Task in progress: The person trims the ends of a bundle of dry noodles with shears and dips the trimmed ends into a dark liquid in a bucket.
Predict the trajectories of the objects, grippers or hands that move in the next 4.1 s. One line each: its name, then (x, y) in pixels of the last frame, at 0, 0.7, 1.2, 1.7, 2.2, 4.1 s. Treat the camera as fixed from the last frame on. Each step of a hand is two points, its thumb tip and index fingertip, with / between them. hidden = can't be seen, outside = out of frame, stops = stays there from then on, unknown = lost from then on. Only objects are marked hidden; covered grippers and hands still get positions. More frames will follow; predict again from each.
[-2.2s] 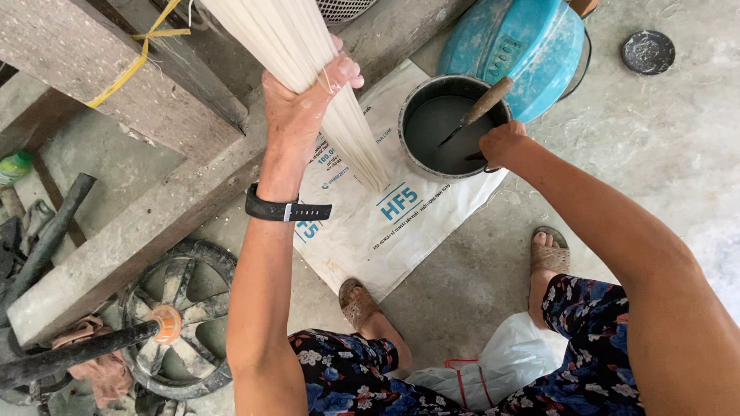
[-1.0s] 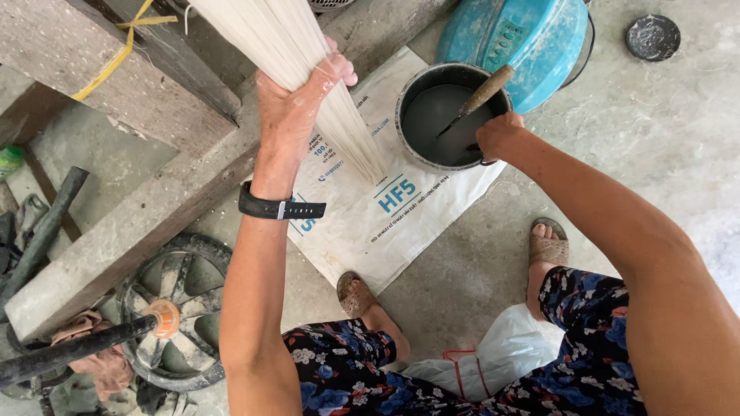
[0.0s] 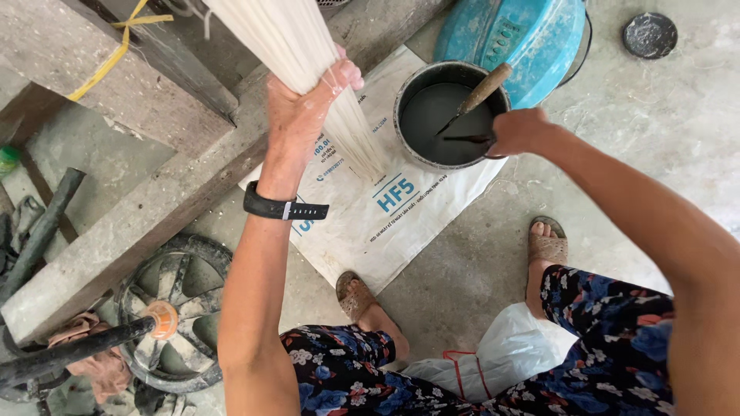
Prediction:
long bundle of white noodles: (291, 46) outside outside outside outside hidden
large metal shears: (479, 140) (488, 73) (406, 82) (370, 92) (368, 103) hidden
left hand: (352, 69)/(345, 65) (348, 103)/(353, 105) (371, 133)/(361, 107) (366, 132)/(367, 134) (377, 139)/(367, 144) (601, 279)/(635, 221)
right hand: (488, 160)/(512, 154) (520, 151)/(521, 94) (450, 162)/(449, 59) (399, 119)/(421, 70) (391, 157)/(435, 96) (583, 248)/(602, 216)

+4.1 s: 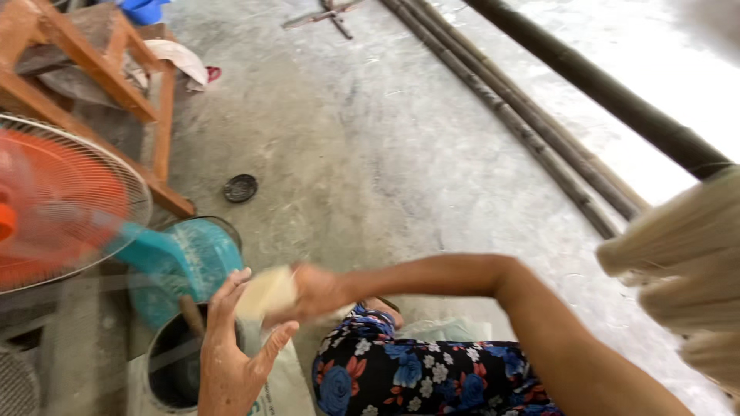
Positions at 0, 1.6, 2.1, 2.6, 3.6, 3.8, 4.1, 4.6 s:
shorter hank of white noodles: (266, 294) outside hidden hidden hidden hidden hidden hidden
right hand: (270, 329)/(256, 307) outside (432, 86)/(443, 60) (52, 375)/(57, 332) outside (242, 330)/(225, 344) (331, 278)/(318, 272) outside

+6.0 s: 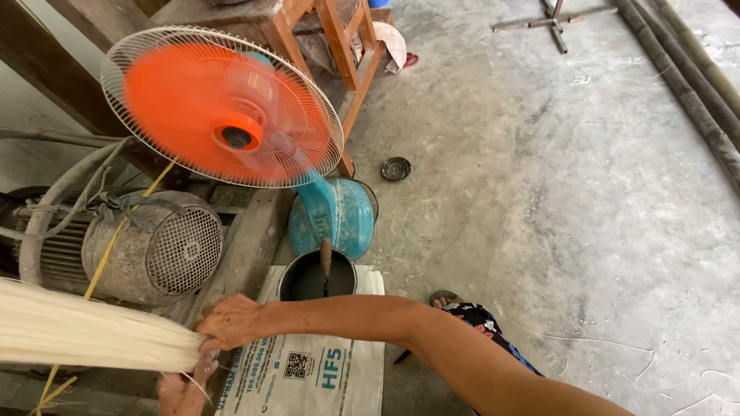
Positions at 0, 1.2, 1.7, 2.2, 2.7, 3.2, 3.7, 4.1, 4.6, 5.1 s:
long bundle of white noodles: (92, 332) (78, 335) outside (47, 320) (79, 321) (85, 325) (87, 330) (84, 336) (91, 334) (96, 337)
left hand: (209, 356)/(199, 348) (217, 359)/(197, 362) (221, 352)/(214, 363) (223, 356)/(219, 365) (229, 356)/(224, 364) (234, 358)/(223, 366) (234, 362)/(224, 368) (237, 365)/(226, 365) (237, 364)/(223, 368) (240, 367)/(226, 375)
right hand: (193, 361)/(209, 342) (201, 363)/(201, 349) (198, 362)/(212, 348) (198, 372)/(219, 347) (212, 362)/(228, 343) (212, 363)/(229, 344) (212, 367)/(227, 346) (215, 367)/(231, 348) (213, 369)/(231, 350) (217, 369)/(228, 354)

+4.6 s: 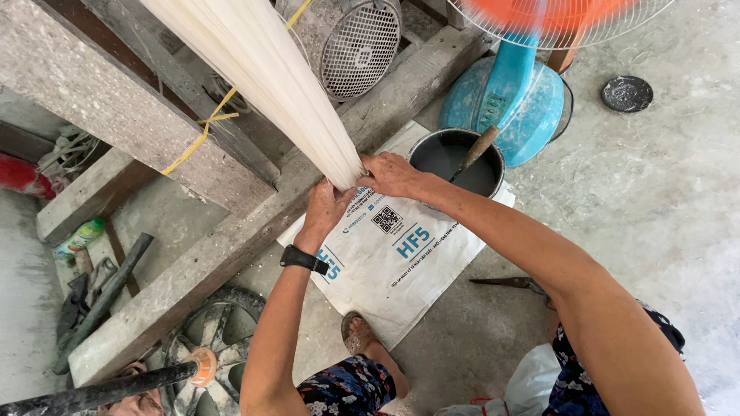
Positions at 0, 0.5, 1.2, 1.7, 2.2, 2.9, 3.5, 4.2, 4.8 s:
long bundle of white noodles: (272, 87) (274, 91) (275, 95) (277, 97) (277, 100) (290, 85) (294, 70) (303, 78) (291, 82)
left hand: (359, 191)/(346, 185) (359, 194)/(345, 192) (360, 197)/(348, 191) (361, 197)/(349, 193) (362, 200)/(350, 194) (365, 197)/(357, 195) (368, 196)/(357, 181) (368, 196)/(355, 185) (376, 196)/(363, 194)
right hand: (344, 182)/(363, 177) (346, 184)/(358, 178) (343, 190)/(347, 165) (346, 192)/(351, 173) (348, 190)/(366, 185) (350, 217)/(350, 203) outside (366, 186)/(360, 168) (347, 199)/(350, 158)

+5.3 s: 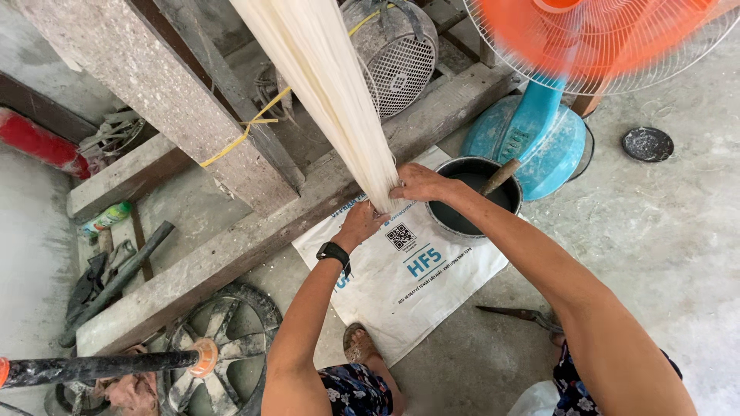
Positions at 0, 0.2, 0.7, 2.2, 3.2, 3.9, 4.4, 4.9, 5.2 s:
long bundle of white noodles: (330, 98) (327, 99) (289, 47) (308, 108) (288, 78) (302, 86) (302, 92) stops
left hand: (399, 214)/(386, 215) (397, 213)/(382, 217) (398, 218)/(385, 216) (385, 230)/(375, 223) (390, 232)/(372, 230) (390, 239)/(375, 228) (392, 242)/(376, 229) stops
right hand: (377, 201)/(379, 186) (376, 198)/(378, 186) (377, 202)/(390, 198) (383, 212)/(390, 205) (380, 215)/(390, 210) (386, 221)/(392, 208) (386, 225)/(397, 213) stops

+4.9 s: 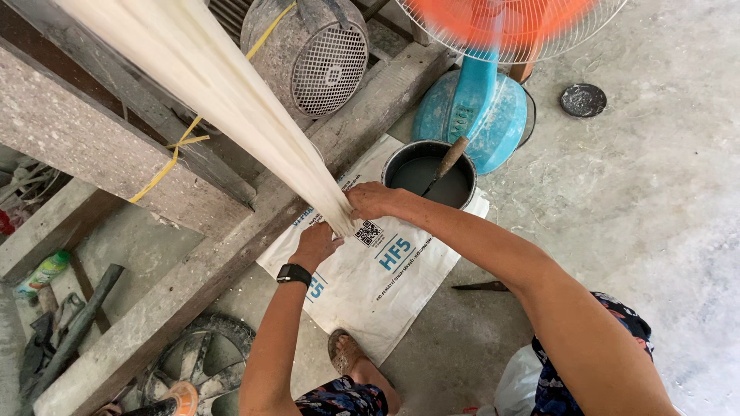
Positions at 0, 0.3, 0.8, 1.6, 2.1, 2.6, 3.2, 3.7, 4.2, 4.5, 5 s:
long bundle of white noodles: (225, 104) (224, 105) (231, 105) (232, 108) (232, 106) (232, 108) (238, 108) (240, 109) (238, 112) (242, 114) (235, 99)
right hand: (341, 227)/(352, 213) (344, 228)/(354, 214) (345, 227)/(354, 215) (351, 225)/(359, 216) (352, 224)/(361, 214) (351, 223)/(357, 213) (354, 224)/(361, 216) (354, 220)/(354, 208) (362, 220)/(362, 217) stops

